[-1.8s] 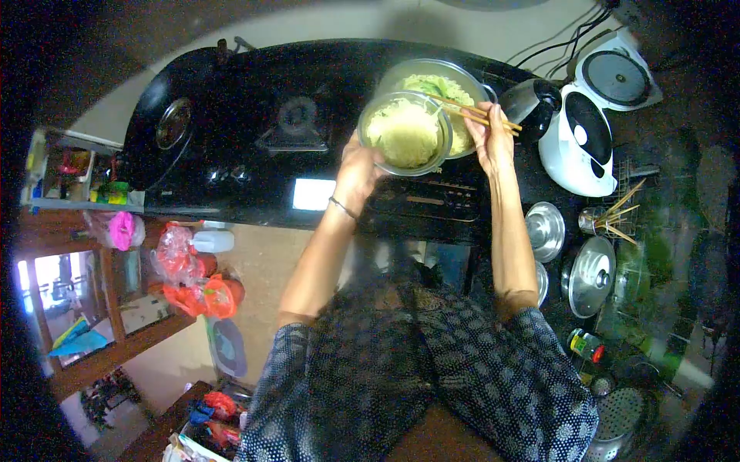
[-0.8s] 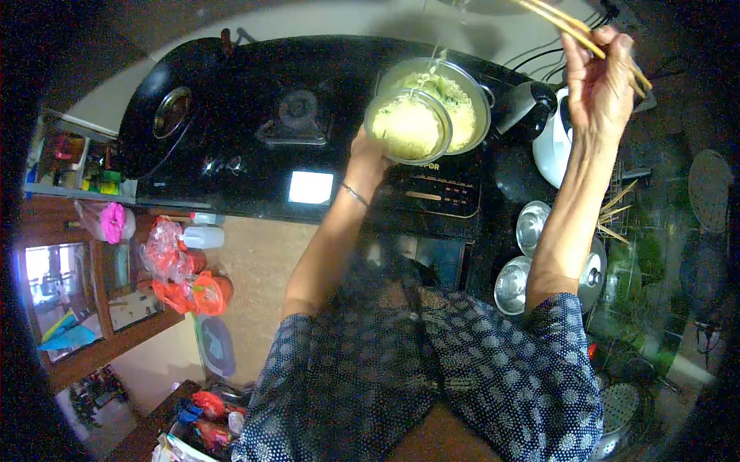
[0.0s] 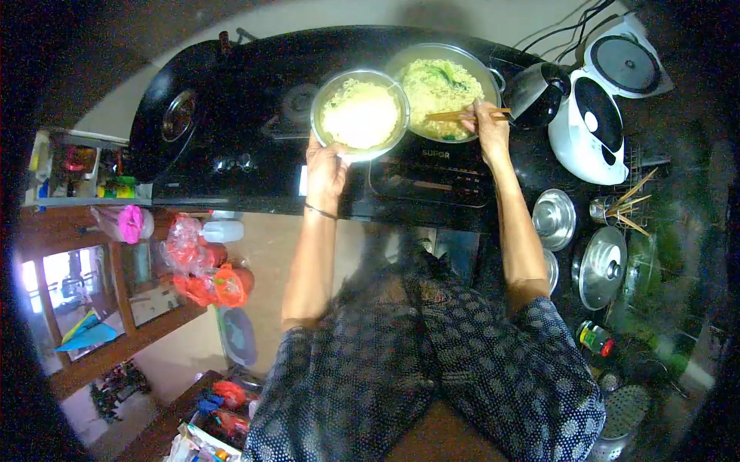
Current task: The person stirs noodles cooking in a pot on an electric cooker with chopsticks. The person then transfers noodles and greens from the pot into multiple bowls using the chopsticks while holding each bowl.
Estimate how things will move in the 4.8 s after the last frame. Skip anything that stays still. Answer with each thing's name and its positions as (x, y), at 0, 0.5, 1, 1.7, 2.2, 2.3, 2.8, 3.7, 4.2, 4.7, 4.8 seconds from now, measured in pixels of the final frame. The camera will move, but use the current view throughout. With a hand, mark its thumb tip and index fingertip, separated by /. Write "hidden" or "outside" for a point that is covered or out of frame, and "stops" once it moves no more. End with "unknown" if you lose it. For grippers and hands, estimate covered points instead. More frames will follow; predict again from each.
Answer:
wooden chopsticks: (466, 115) (465, 115) (507, 96) (585, 17) outside (562, 3) (507, 122) (553, 15) (526, 28) (474, 103) (452, 114)
small steel bowl: (360, 114) (365, 119) (373, 112) (386, 113) (398, 107) (399, 105) (392, 105) (401, 118) stops
left hand: (344, 146)/(330, 115) (349, 149)/(335, 119) (356, 141)/(342, 109) (369, 140)/(356, 107) (382, 133)/(370, 99) (383, 130)/(371, 97) (376, 129)/(363, 97) (381, 142)/(373, 107) (378, 140)/(371, 108) (376, 146)/(366, 110) (373, 148)/(365, 112)
right hand: (479, 102)/(471, 105) (481, 102)/(473, 106) (540, 95)/(526, 97) (626, 32)/(600, 23) unknown

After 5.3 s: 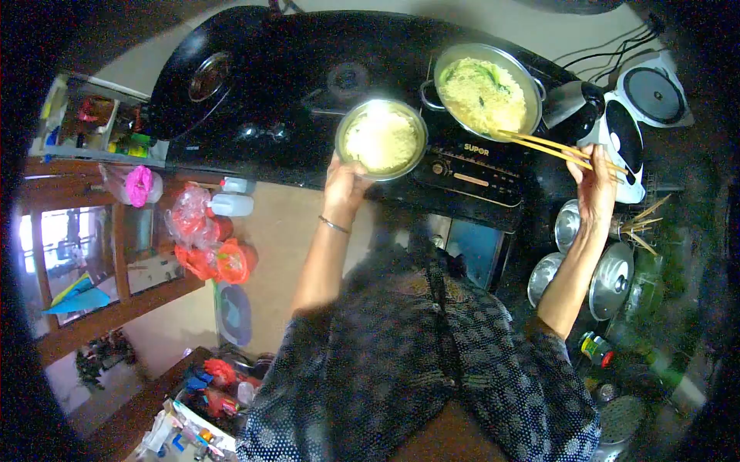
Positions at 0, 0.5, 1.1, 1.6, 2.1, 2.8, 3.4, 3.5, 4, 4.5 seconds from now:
wooden chopsticks: (562, 151) (592, 231) (604, 306) (585, 328) (628, 371) (522, 99) (542, 128) (529, 122) (523, 109) (557, 89)
small steel bowl: (380, 140) (354, 148) stops
small steel bowl: (569, 225) (569, 225) (569, 225) (579, 230) (624, 304) (490, 201) (425, 144) (425, 140) (429, 130) (445, 123)
left hand: (364, 168)/(355, 136) (346, 175)/(338, 156) (524, 239)/(522, 236) (565, 219)/(564, 214) (612, 298)/(631, 292) (465, 203)/(466, 189) (399, 150)/(400, 133) (397, 146)/(400, 134) (399, 150)/(400, 129) (417, 136)/(411, 121)
right hand: (599, 148)/(586, 149) (626, 251)/(614, 245) (622, 328)/(614, 322) (600, 346)/(594, 340) (625, 404)/(625, 393) (543, 90)/(532, 91) (550, 112)/(541, 116) (544, 112)/(536, 115) (542, 104)/(531, 105) (587, 96)/(573, 96)

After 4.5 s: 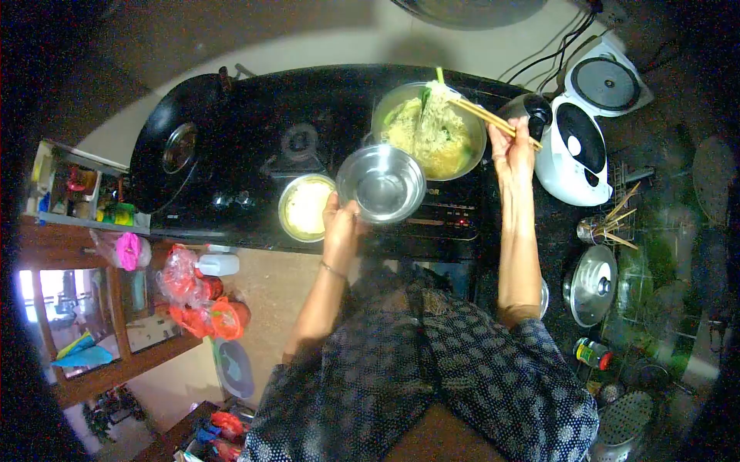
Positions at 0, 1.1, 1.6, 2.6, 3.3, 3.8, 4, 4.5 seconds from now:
wooden chopsticks: (494, 120) (510, 152) (469, 147) (471, 127) (535, 60) (484, 127) (516, 130) (470, 132)
small steel bowl: (380, 185) (402, 153) (382, 164) (375, 166) (400, 144) (415, 132) (407, 138) (412, 158)
left hand: (357, 201)/(351, 187) (380, 174)/(370, 155) (356, 187)/(344, 168) (354, 188)/(345, 173) (383, 162)/(372, 145) (395, 152)/(383, 132) (389, 156)/(377, 138) (384, 176)/(381, 154)
right hand: (527, 119)/(512, 123) (545, 143)/(531, 149) (473, 136)/(464, 138) (491, 120)/(477, 123) (569, 58)/(545, 59) (506, 105)/(496, 114) (546, 117)/(530, 122) (491, 124)/(480, 125)

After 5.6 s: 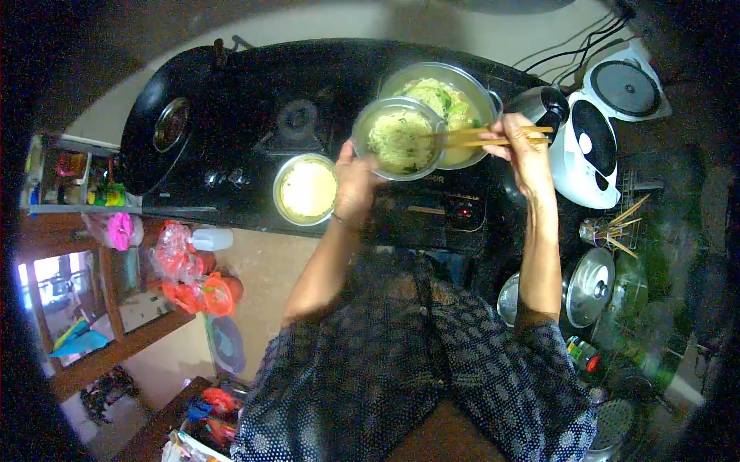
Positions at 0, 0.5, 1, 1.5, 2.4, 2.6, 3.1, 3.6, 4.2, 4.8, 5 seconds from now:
wooden chopsticks: (495, 136) (473, 134) (451, 121) (477, 110) (519, 94) (544, 76) (611, 20) (512, 130) (517, 133) (579, 207) (576, 221)
small steel bowl: (399, 139) (381, 146) (379, 147) (372, 145) (367, 149) (369, 146) (394, 138) (404, 137) (420, 154) (509, 213) (523, 226)
left hand: (378, 158)/(370, 134) (350, 173)/(338, 150) (347, 175)/(336, 153) (346, 170)/(335, 149) (350, 167)/(340, 143) (352, 163)/(343, 141) (378, 148)/(370, 128) (384, 150)/(375, 127) (391, 172)/(387, 144) (480, 218)/(487, 196) (502, 223)/(510, 208)
right hand: (511, 117)/(499, 124) (484, 121)/(474, 125) (463, 108)/(455, 111) (505, 106)/(490, 109) (557, 95)/(540, 97) (586, 86)/(567, 84) (660, 55)/(636, 39) (546, 118)/(529, 120) (549, 134)/(535, 131) (615, 231)/(603, 220) (611, 245)/(598, 235)

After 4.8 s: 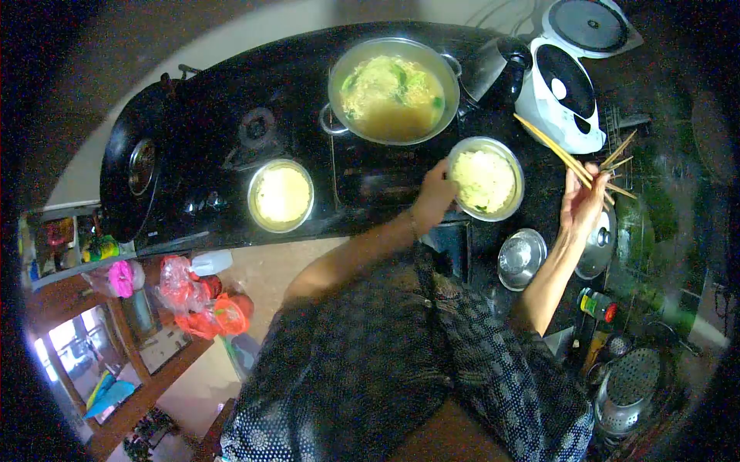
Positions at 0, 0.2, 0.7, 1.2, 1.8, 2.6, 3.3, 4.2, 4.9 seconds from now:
wooden chopsticks: (563, 157) (563, 173) (503, 118) (454, 83) (440, 80) (449, 72) (457, 75) (456, 70) (472, 26)
small steel bowl: (281, 195) (281, 195) (281, 195) (281, 195) (279, 197) (307, 163) (323, 160) (334, 150) (359, 119)
small steel bowl: (484, 179) (505, 188) (503, 194) (494, 199) stops
left hand: (458, 188)/(461, 164) (485, 188)/(490, 171) (493, 191)/(488, 174) (354, 223)/(358, 214) (276, 224)/(264, 214) (288, 200)/(275, 180) (303, 198)/(291, 177) (311, 185)/(301, 161) (330, 148)/(324, 126)
right hand: (608, 178)/(592, 167) (606, 193)/(589, 184) (529, 113)/(515, 111) (477, 72)/(465, 77) (460, 66)/(449, 73) (482, 67)/(466, 70) (494, 68)/(479, 73) (498, 65)/(482, 70) (552, 27)/(522, 30)

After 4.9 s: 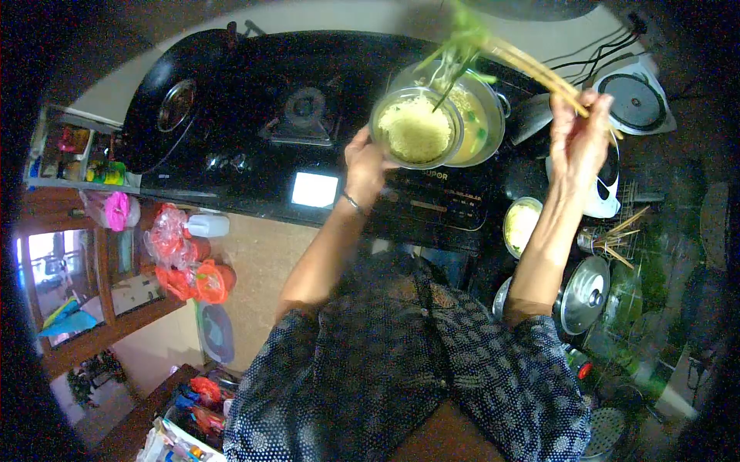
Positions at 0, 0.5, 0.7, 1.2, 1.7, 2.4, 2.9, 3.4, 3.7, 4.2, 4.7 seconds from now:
wooden chopsticks: (552, 82) (526, 133) (496, 128) (500, 121) (488, 112) (563, 70) (527, 106) (518, 145) (523, 142) (506, 132) (486, 156)
small steel bowl: (416, 128) (418, 129) (420, 137) (408, 153) (412, 153) (412, 135) (415, 134) (382, 145) (363, 158) (370, 151) (342, 167)
left hand: (386, 146)/(385, 123) (383, 143)/(383, 120) (384, 153)/(385, 128) (373, 169)/(371, 144) (375, 167)/(374, 142) (380, 151)/(380, 128) (380, 152)/(378, 127) (351, 169)/(342, 145) (337, 182)/(324, 159) (346, 169)/(338, 146) (321, 194)/(313, 170)
right hand: (611, 102)/(587, 98) (556, 127)/(544, 126) (514, 119)/(502, 117) (523, 114)/(514, 112) (511, 108)/(500, 108) (632, 110)/(608, 100) (568, 102)/(551, 102) (527, 132)/(517, 142) (546, 132)/(535, 138) (557, 133)/(540, 134) (534, 146)/(518, 151)

